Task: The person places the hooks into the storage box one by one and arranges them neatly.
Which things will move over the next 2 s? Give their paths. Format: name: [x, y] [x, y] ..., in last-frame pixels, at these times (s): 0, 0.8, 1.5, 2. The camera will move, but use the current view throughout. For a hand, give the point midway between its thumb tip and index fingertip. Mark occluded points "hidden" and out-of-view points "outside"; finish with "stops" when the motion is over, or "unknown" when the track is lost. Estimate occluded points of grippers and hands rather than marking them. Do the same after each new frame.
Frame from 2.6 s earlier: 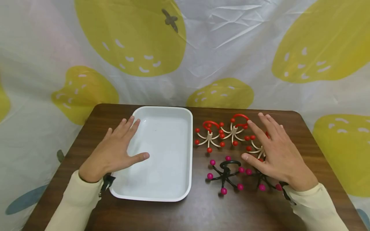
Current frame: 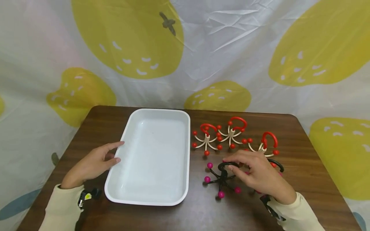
black hook with pink balls: [223, 176] [223, 176] [223, 172] [222, 167]
right hand: [225, 162] [225, 163] [225, 159] [224, 154]

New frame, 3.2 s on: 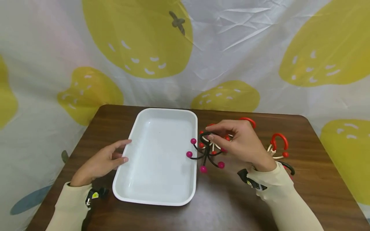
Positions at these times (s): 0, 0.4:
black hook with pink balls: [208, 149] [195, 143]
right hand: [208, 133] [195, 126]

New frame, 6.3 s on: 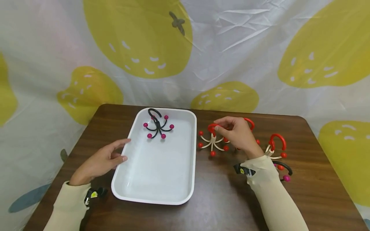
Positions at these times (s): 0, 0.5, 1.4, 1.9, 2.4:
cream and red hook: [213, 139] [213, 138] [217, 132] [212, 128] [202, 124]
right hand: [214, 126] [215, 125] [219, 117] [215, 112] [205, 106]

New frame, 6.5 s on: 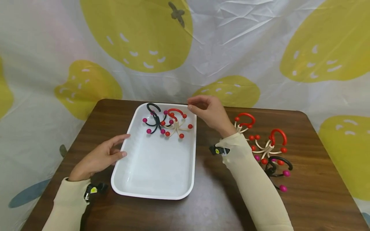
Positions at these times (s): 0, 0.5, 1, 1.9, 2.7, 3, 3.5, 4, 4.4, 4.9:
cream and red hook: [240, 128] [240, 128] [240, 128] [239, 129] [239, 129] [238, 129] [237, 128] [233, 128] [230, 127] [225, 128]
right hand: [190, 106] [205, 107] [228, 109] [244, 114] [241, 114] [242, 114] [242, 113] [240, 112] [237, 111] [232, 111]

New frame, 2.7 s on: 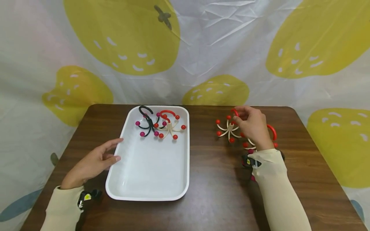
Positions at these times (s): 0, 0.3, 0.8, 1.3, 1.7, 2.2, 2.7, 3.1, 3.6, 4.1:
cream and red hook: [231, 126] [230, 127] [229, 126] [225, 126] [221, 125] [216, 126] [205, 128] [194, 129] [185, 132] [172, 135]
right hand: [233, 113] [233, 112] [232, 111] [231, 110] [228, 110] [223, 109] [211, 111] [200, 111] [188, 114] [173, 117]

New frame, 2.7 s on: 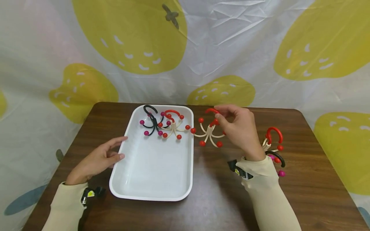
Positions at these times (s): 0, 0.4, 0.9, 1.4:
cream and red hook: [210, 130] [199, 130] [190, 132] [177, 135]
right hand: [217, 112] [205, 112] [193, 114] [178, 117]

